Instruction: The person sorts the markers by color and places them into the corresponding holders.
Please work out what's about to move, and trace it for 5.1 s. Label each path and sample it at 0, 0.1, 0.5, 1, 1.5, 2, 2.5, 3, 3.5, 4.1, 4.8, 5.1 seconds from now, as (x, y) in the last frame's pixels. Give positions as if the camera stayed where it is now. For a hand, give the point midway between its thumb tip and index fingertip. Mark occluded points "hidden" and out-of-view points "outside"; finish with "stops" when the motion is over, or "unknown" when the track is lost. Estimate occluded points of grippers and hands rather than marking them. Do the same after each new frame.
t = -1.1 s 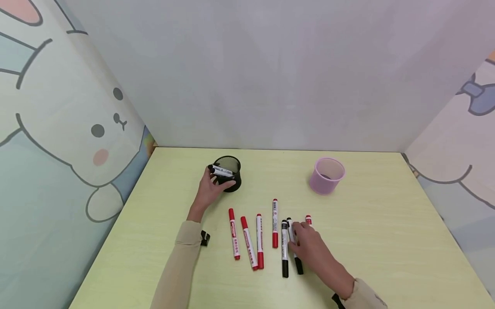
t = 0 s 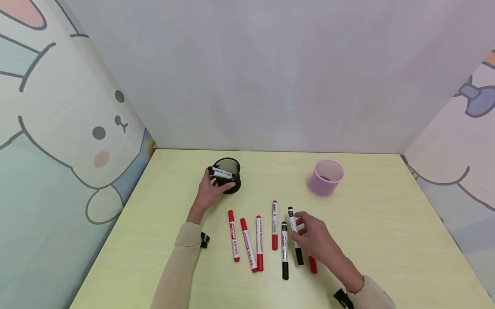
black-capped white marker: (295, 236) (295, 235) (295, 229) (292, 221) (289, 214) (284, 207) (275, 198) (269, 189) (264, 180) (256, 173) (249, 162) (244, 158)
right hand: (294, 228) (295, 227) (296, 222) (293, 213) (291, 206) (285, 200) (276, 190) (271, 182) (266, 174) (257, 167) (250, 159) (245, 155)

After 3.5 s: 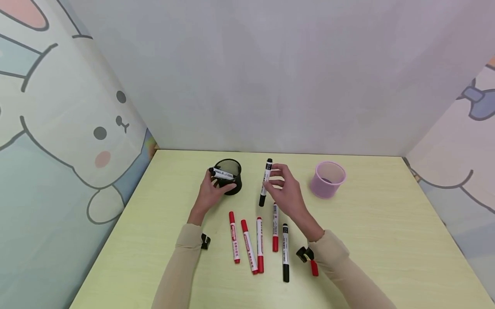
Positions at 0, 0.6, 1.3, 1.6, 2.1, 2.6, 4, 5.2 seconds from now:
black-capped white marker: (265, 182) (257, 174) (249, 164) (244, 159) (239, 159) (235, 162) (219, 168) (222, 168)
right hand: (267, 176) (258, 169) (251, 161) (246, 157) (240, 155) (235, 159) (222, 180) (232, 182)

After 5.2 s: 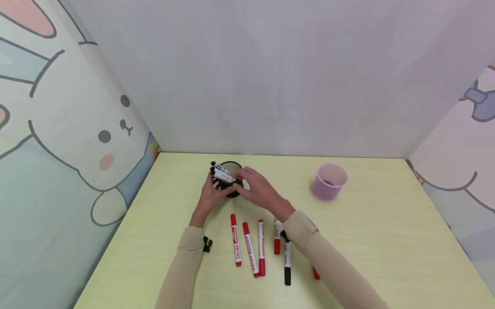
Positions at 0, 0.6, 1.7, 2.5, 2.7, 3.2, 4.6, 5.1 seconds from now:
right hand: (233, 184) (244, 187) (269, 198) (282, 209) (285, 212) (289, 221) (286, 247) (288, 245)

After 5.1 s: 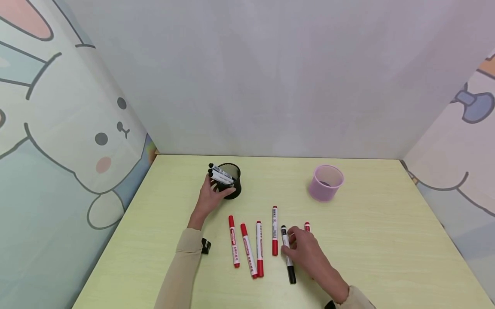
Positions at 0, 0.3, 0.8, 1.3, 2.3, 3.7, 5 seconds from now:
black-capped white marker: (288, 255) (290, 255) (291, 252) (288, 244) (280, 220) (270, 185) (253, 167)
right hand: (286, 246) (287, 246) (288, 243) (286, 236) (281, 211) (272, 178) (256, 162)

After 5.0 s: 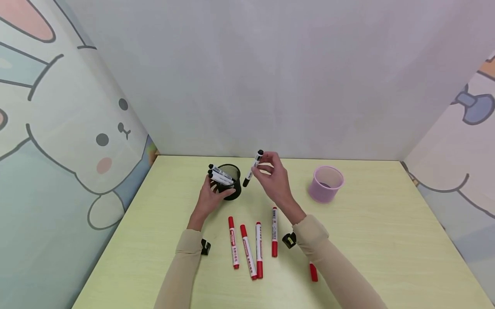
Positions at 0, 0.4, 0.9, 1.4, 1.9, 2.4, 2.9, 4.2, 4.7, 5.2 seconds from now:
black-capped white marker: (253, 168) (248, 162) (241, 164) (234, 168) (227, 175) (222, 178) stops
left hand: (224, 182) (224, 181) (224, 181) (224, 181) (224, 181) (223, 181) (222, 182) (222, 182) (216, 185) (216, 193)
right hand: (256, 163) (249, 159) (242, 159) (233, 164) (225, 171) (219, 177) (220, 183) (233, 182) (245, 183) (260, 188)

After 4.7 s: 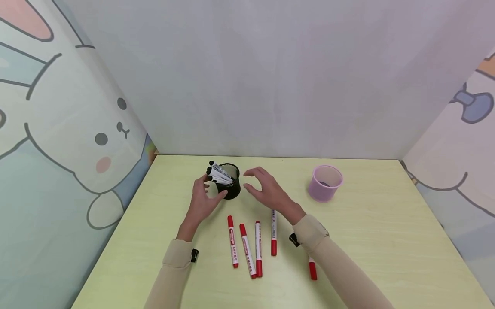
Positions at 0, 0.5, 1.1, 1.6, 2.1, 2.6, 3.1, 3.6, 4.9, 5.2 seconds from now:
left hand: (215, 184) (216, 192) (223, 204) (229, 217) (233, 229) (236, 239) (236, 249) (236, 252) stops
right hand: (244, 182) (259, 187) (275, 195) (293, 200) (311, 205) (330, 205) (340, 199) (338, 191) (331, 185) (331, 186)

